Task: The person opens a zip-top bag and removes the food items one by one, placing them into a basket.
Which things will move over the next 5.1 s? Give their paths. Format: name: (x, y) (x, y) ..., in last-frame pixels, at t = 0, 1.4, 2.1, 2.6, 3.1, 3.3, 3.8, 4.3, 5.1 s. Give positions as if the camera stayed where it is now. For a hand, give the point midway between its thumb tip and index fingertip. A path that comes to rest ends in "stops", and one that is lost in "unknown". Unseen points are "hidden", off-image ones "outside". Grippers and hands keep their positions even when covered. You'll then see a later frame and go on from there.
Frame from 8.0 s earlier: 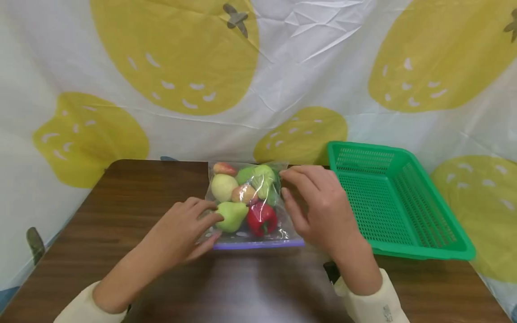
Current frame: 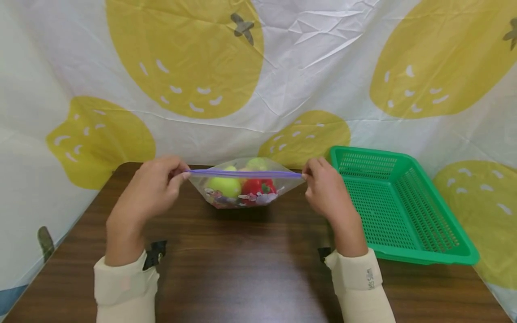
clear zip-top bag: (246, 184) (249, 193) (250, 190) (252, 190) (254, 194) stops
red bell pepper: (258, 190) (258, 190) (258, 190) (258, 190) (258, 190) (258, 190) (239, 209) stops
left hand: (192, 176) (200, 210) (203, 197) (204, 201) (207, 205) (208, 207) (208, 208) (206, 208) (203, 207)

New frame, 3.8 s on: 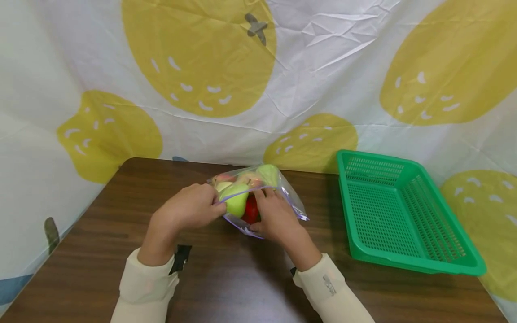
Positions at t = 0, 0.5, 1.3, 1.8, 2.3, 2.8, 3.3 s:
red bell pepper: (253, 210) (252, 211) (254, 211) (254, 212) (261, 216) (319, 193) (359, 167)
left hand: (215, 206) (213, 207) (210, 206) (207, 205) stops
right hand: (248, 205) (247, 205) (249, 206) (249, 207) (256, 208) (312, 192) (350, 165)

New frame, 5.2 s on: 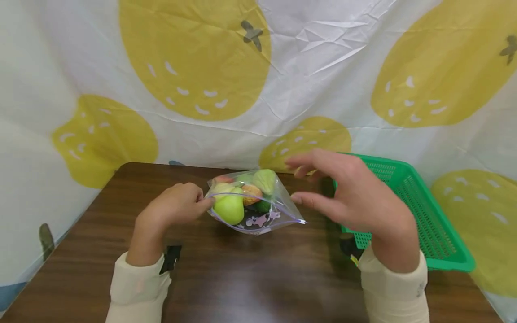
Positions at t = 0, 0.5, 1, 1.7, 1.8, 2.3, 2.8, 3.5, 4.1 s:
green pear: (229, 207) (229, 207) (229, 207) (231, 212) (232, 212) (234, 218) (250, 220) (332, 189) (368, 214)

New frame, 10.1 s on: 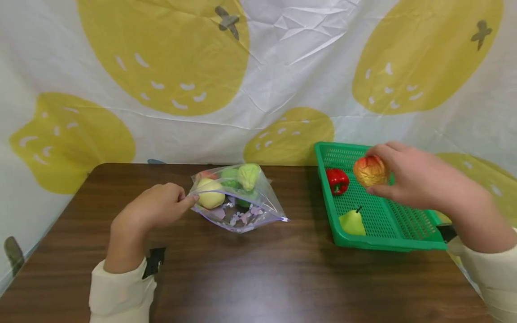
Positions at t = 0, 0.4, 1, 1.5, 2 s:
red-yellow apple: (371, 170) (384, 209) (373, 226) stops
right hand: (355, 177) (369, 208) (358, 222) (355, 220) (347, 177)

